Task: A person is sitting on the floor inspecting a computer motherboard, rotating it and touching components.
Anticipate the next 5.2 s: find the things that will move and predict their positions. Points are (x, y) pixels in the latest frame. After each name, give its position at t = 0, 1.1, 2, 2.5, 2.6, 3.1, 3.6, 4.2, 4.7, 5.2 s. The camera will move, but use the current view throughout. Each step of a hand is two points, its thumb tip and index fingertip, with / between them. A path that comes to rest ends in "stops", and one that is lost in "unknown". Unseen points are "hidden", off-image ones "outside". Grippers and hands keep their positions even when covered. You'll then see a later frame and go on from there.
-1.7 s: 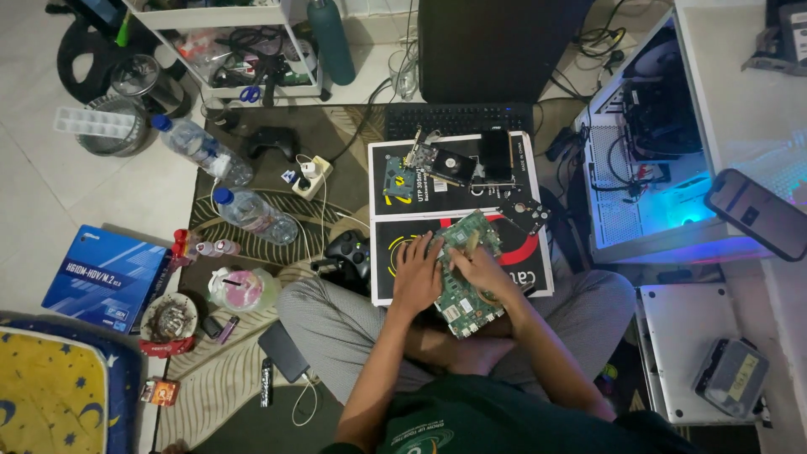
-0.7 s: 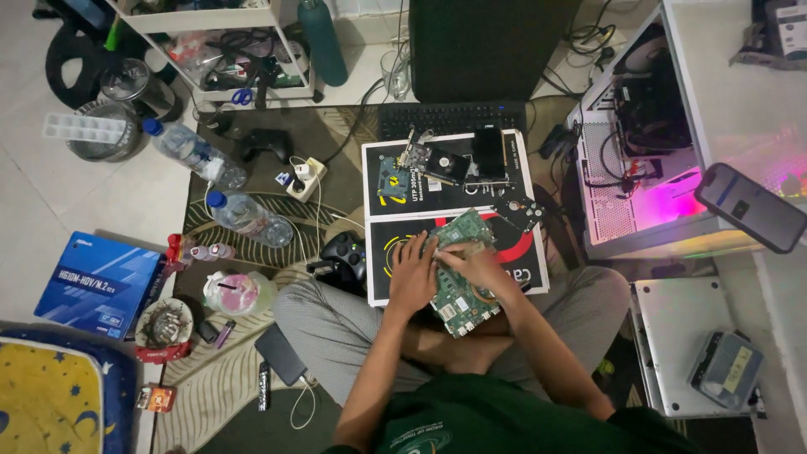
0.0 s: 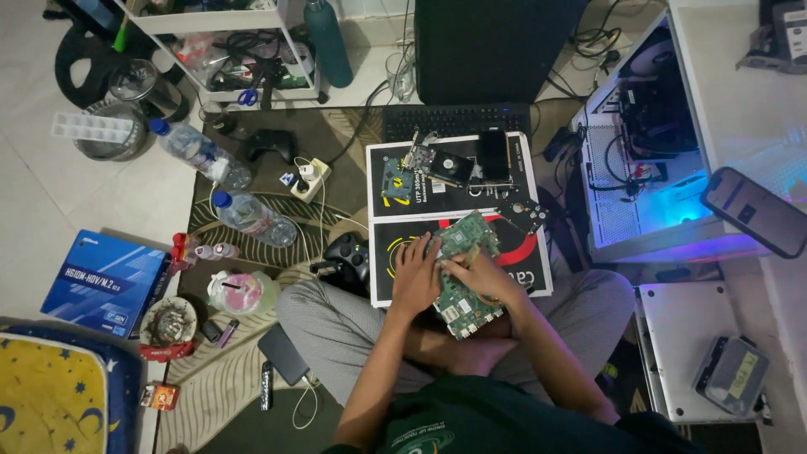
right hand: (445, 262)/(447, 277) (453, 254)/(450, 268) (454, 252)/(449, 266) (453, 254)/(450, 267) (453, 252)/(449, 266) (450, 261)/(454, 274) (444, 258)/(444, 261) (438, 275)/(438, 268) stops

